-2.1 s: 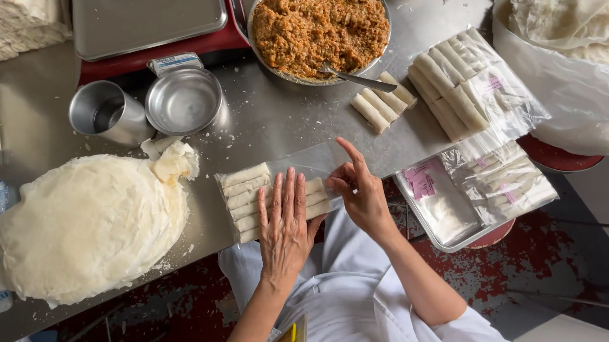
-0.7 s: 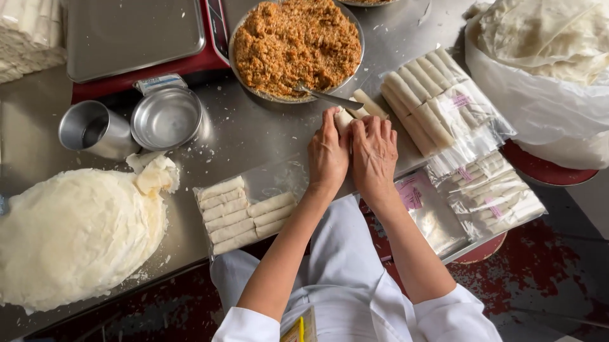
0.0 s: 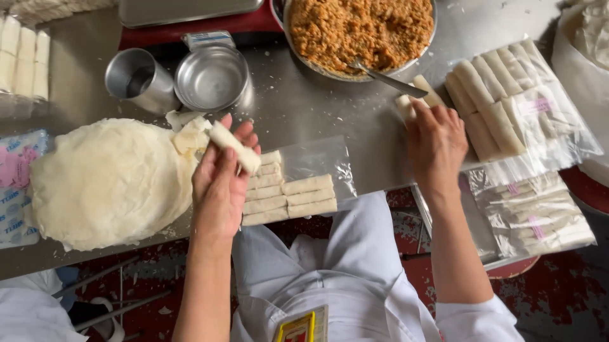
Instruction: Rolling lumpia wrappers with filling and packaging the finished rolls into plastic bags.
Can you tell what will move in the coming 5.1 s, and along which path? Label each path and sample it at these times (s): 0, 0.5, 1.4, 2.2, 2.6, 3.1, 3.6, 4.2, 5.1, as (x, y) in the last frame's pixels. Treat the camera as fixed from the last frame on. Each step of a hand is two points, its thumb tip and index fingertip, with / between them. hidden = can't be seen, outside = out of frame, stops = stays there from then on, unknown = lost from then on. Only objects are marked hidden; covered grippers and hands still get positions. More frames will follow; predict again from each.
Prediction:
white lumpia roll: (234, 147) (295, 174) (281, 222) (298, 191) (311, 181) (306, 196) (298, 187) (304, 149) (315, 166)
white lumpia roll: (406, 108) (320, 166) (290, 218) (314, 191) (326, 179) (322, 197) (311, 194) (308, 159) (319, 177)
white lumpia roll: (422, 105) (422, 105) (422, 105) (396, 148) (350, 179) (344, 195) (328, 202) (313, 170) (321, 190)
left hand: (236, 149)/(235, 121) (291, 172)/(304, 149) (285, 222)/(287, 202) (314, 193)/(315, 170) (328, 190)/(326, 165) (320, 205)/(321, 181) (315, 200)/(299, 125) (294, 163)/(297, 145) (307, 176)/(310, 156)
right hand: (412, 120)/(415, 106) (317, 171)/(321, 151) (384, 206)/(361, 189) (394, 142)/(391, 124) (345, 190)/(346, 171) (339, 203)/(340, 183) (314, 180)/(309, 157) (318, 162)/(316, 135) (323, 183)/(323, 152)

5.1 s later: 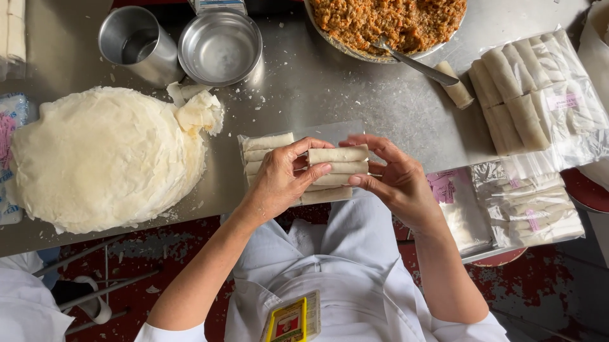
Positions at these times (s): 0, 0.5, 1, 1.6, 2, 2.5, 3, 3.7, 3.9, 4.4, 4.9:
clear plastic bag of lumpia rolls: (297, 166) (297, 166) (297, 166) (297, 166) (297, 166) (297, 166) (297, 166) (307, 178) (306, 181) (303, 176) (298, 170)
white lumpia roll: (338, 155) (353, 155) (324, 188) (312, 188) (325, 192) (330, 194) (356, 188) (384, 147) (375, 135) (354, 139) (327, 133)
white lumpia roll: (340, 167) (353, 167) (336, 181) (323, 186) (336, 198) (332, 202) (350, 198) (389, 156) (374, 144) (350, 149) (325, 144)
white lumpia roll: (337, 180) (351, 178) (346, 187) (337, 181) (346, 206) (333, 212) (347, 208) (396, 166) (369, 153) (347, 161) (326, 156)
left hand: (329, 165)/(332, 144) (343, 172)/(330, 124) (340, 202)/(336, 175) (327, 199)/(327, 168) (340, 204)/(343, 168) (324, 203)/(314, 194) (308, 209)/(289, 158) (352, 147)/(354, 146) (353, 145)/(352, 142) (360, 124)/(360, 126) (363, 124)/(357, 125)
right hand: (347, 174)/(348, 140) (362, 170)/(366, 148) (344, 198)/(350, 174) (348, 187)/(344, 171) (353, 193)/(339, 180) (343, 210)/(343, 187) (372, 201)/(376, 179) (404, 149)/(391, 130) (386, 148)/(385, 126) (369, 157)/(374, 137) (344, 148)/(349, 128)

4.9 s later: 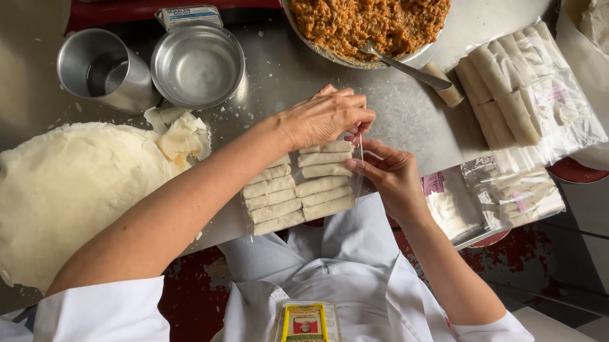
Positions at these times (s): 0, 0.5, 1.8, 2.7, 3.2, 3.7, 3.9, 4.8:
left hand: (361, 133)/(354, 135) (359, 131)/(358, 134) (319, 163)/(315, 142) (300, 154)/(308, 141) (340, 194)/(333, 154) (294, 159)/(295, 135) (308, 153)/(302, 152) (338, 194)/(312, 156)
right hand: (346, 162)/(348, 140) (366, 162)/(360, 132) (338, 148)/(338, 146) (338, 148)/(335, 154) (349, 157)/(341, 150) (362, 150)/(357, 126) (360, 150)/(356, 120) (383, 178)/(371, 142)

